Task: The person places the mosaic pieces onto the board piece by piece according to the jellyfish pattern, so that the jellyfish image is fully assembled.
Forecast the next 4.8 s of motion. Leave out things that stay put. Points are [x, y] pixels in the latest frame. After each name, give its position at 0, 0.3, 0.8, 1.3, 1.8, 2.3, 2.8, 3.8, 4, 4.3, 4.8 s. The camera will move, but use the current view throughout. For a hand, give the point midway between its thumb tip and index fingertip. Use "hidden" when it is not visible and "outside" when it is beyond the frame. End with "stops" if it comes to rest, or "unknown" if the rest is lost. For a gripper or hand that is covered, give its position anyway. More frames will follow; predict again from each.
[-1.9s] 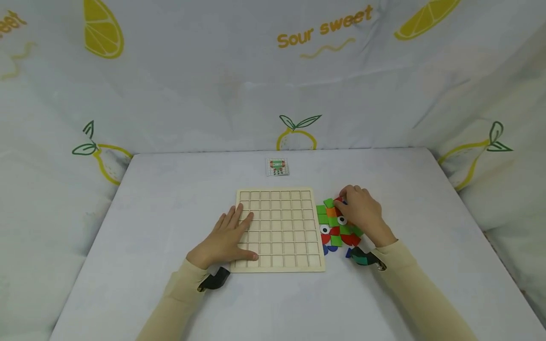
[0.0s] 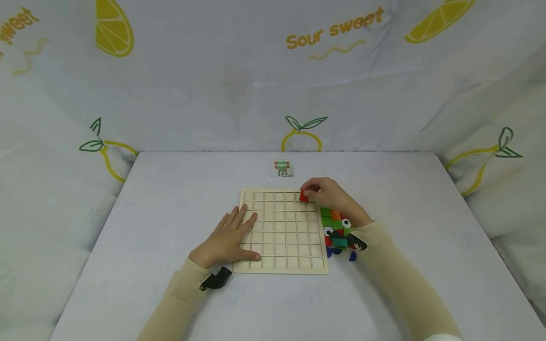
green square tile: [334, 206] [334, 206] [334, 206] [334, 206] [334, 206] [334, 206] [334, 206] [334, 206] [335, 205] [333, 202] [316, 194]
right hand: [309, 192] [306, 197] [305, 202] [304, 202] [318, 187] [338, 190] [341, 200] [342, 205] [342, 205] [343, 202] [325, 192]

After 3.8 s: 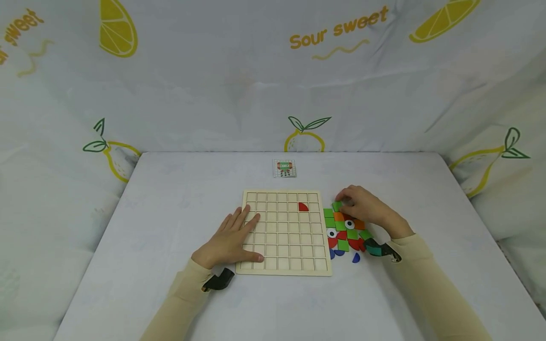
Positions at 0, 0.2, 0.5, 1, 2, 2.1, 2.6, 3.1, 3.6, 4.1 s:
green square tile: [337, 207] [338, 205] [336, 203] [319, 195] [293, 205] stops
right hand: [345, 206] [346, 206] [346, 203] [328, 193] [300, 201] [300, 202] [298, 204] [298, 202] [319, 196] [332, 203]

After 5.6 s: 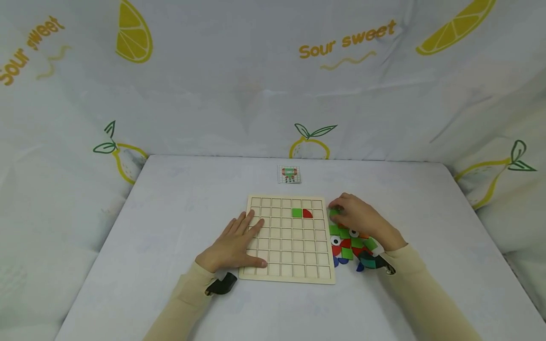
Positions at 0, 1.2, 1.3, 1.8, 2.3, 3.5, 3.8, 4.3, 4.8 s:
green square tile: [334, 213] [290, 202] [289, 205] [287, 209] stops
right hand: [337, 214] [293, 205] [291, 207] [289, 212] [288, 214] [324, 204] [338, 210] [341, 225] [338, 229]

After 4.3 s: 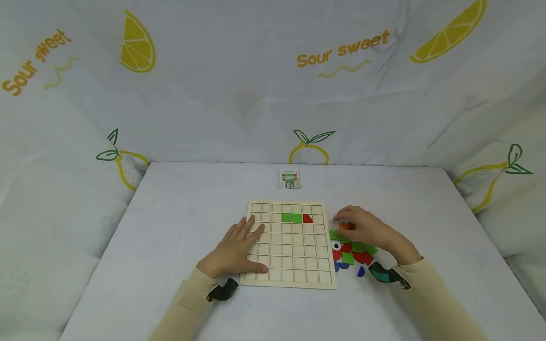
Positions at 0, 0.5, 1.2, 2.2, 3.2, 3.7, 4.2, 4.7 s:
green square tile: [334, 235] [334, 234] [335, 227] [304, 197] [278, 210] [276, 217] stops
right hand: [341, 230] [338, 234] [340, 230] [313, 197] [281, 208] [280, 213] [280, 214] [308, 202]

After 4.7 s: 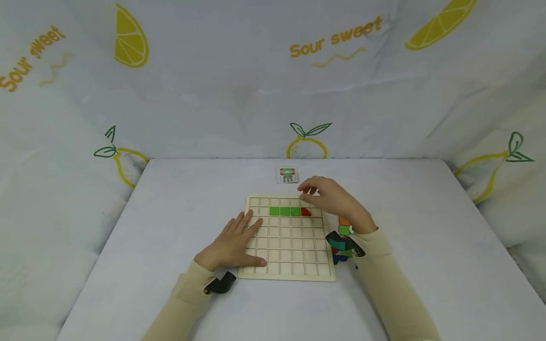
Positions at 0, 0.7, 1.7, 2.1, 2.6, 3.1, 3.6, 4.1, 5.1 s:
red quarter-circle tile: [354, 220] [354, 220] [338, 200] [335, 199] [307, 192] [276, 194] [263, 208] stops
right hand: [306, 195] [357, 206] [344, 201] [342, 201] [313, 195] [282, 198] [268, 210] [269, 214] [289, 196]

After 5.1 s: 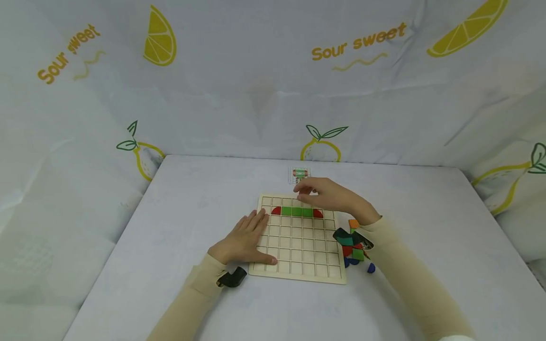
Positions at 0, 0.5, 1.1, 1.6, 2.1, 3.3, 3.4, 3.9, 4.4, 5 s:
orange square tile: [354, 224] [354, 224] [354, 224] [354, 224] [354, 224] [348, 216] [345, 214] [329, 213] [320, 221] [319, 223]
right hand: [302, 196] [335, 197] [360, 203] [366, 212] [365, 221] [359, 216] [356, 214] [339, 213] [329, 220] [328, 221]

